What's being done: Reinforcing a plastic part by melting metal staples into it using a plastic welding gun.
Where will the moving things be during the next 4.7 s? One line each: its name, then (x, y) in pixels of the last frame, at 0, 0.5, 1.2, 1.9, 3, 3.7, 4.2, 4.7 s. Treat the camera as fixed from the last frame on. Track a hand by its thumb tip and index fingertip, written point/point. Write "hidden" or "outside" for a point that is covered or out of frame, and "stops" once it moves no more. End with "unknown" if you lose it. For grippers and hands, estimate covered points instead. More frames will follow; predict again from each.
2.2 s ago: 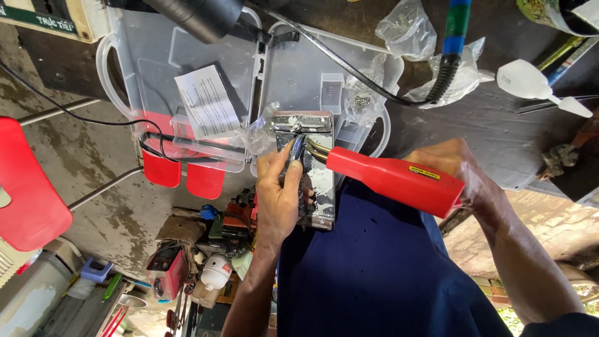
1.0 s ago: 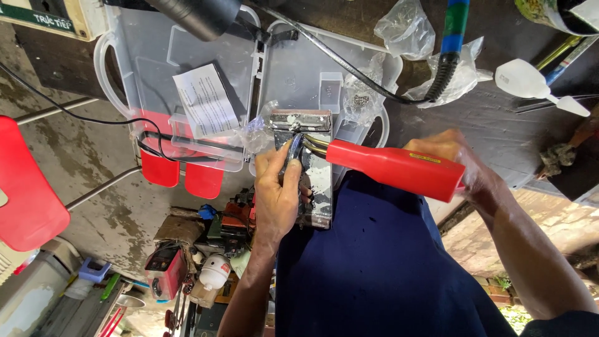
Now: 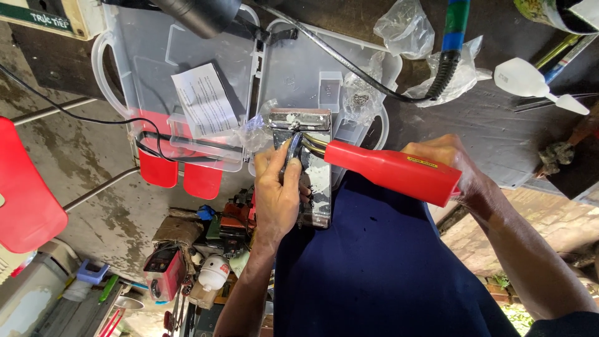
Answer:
right hand: (403, 190)/(399, 172) (402, 187)/(399, 169) (400, 187)/(397, 169) (399, 181)/(398, 165) (400, 180)/(402, 165) (399, 175)/(404, 165) (398, 174)/(407, 165) (400, 172)/(394, 156)

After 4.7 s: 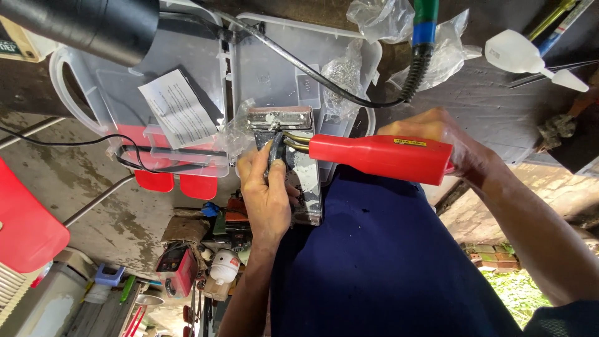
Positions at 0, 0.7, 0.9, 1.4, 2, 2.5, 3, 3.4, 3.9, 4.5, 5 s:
red plastic welding gun: (379, 156) (377, 168) (377, 168) (377, 167) (375, 164) (374, 165) (373, 164) (374, 163) (374, 169) (375, 162) (373, 163)
right hand: (389, 167)/(382, 151) (388, 170)/(382, 157) (385, 168)/(381, 161) (387, 167)/(387, 155) (386, 163)/(390, 156) (386, 161)/(391, 155) (384, 160)/(391, 155) (392, 163)/(377, 147) (387, 181)/(377, 160) (387, 176)/(381, 155) (383, 174)/(387, 156)

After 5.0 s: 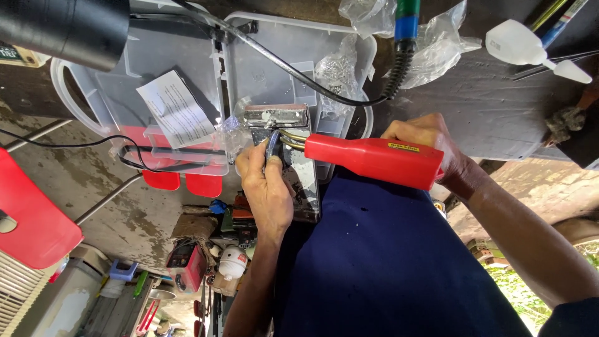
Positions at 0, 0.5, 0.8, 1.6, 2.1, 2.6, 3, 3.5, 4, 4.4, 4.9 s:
red plastic welding gun: (373, 159) (373, 154) (372, 153) (373, 154) (372, 155) (373, 154) (374, 155) (440, 151) (450, 180) (439, 182) (437, 181)
sanding float with black plastic handle: (286, 163) (287, 161) (287, 163) (285, 166) (284, 166) (283, 166) (282, 166) (282, 165) (282, 169) (280, 175) (280, 176)
left hand: (271, 161)/(271, 142) (268, 162)/(270, 146) (268, 161)/(268, 143) (307, 160)/(269, 141) (316, 166)/(269, 139) (316, 165)/(267, 137) (317, 163)/(266, 135) (315, 165)/(266, 136) (297, 170)/(266, 142) (289, 173)/(257, 135) (284, 172)/(268, 141)
right hand: (382, 170)/(386, 152) (384, 158)/(389, 146) (384, 162)/(385, 146) (394, 172)/(376, 143) (391, 177)/(375, 144) (391, 176)/(377, 143) (391, 171)/(379, 143) (433, 180)/(424, 161) (428, 199)/(431, 181) (417, 199)/(420, 187) (418, 200)/(422, 186)

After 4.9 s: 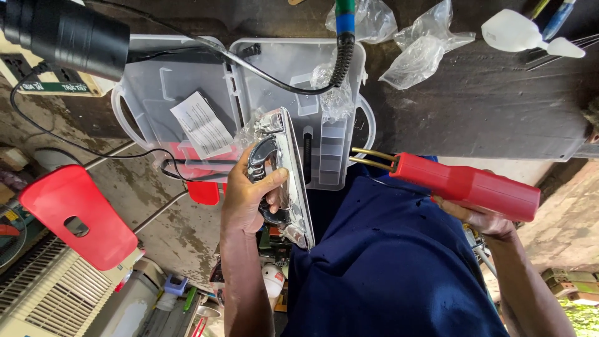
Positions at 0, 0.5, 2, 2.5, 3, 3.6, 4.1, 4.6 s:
red plastic welding gun: (459, 183) (442, 189) (378, 180) (376, 186) (380, 175) (386, 165) (382, 167) (379, 177)
sanding float with black plastic handle: (284, 176) (289, 174) (293, 170) stops
left hand: (286, 172)/(274, 145) (299, 173)/(277, 149) (304, 167)/(274, 144) (308, 169)/(276, 141) stops
right hand: (439, 205)/(442, 190) (488, 174)/(457, 164) (389, 201)/(385, 173) (391, 197)/(388, 176) (398, 204)/(388, 169) (394, 191)/(390, 168) (397, 198)/(384, 165) (390, 180)/(379, 166)

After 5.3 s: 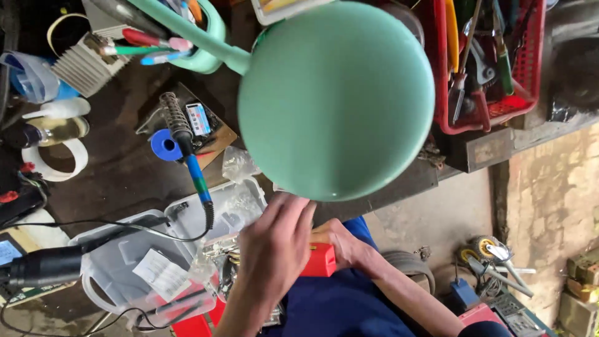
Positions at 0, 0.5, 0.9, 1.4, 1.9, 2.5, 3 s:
red plastic welding gun: (318, 259) (312, 262) (304, 262) (309, 262) (307, 262) (305, 260) hidden
left hand: (304, 210)/(304, 197) (355, 108)/(360, 115) (343, 105)/(352, 109) (355, 102)/(356, 106) (356, 104)/(357, 109) (367, 117)/(361, 117) (330, 210)/(330, 189)
right hand: (307, 262)/(312, 253) (308, 265)/(308, 252) (310, 262)/(304, 250) (310, 271)/(308, 254) (308, 270)/(304, 254) (309, 260)/(296, 247) (310, 265)/(305, 258)

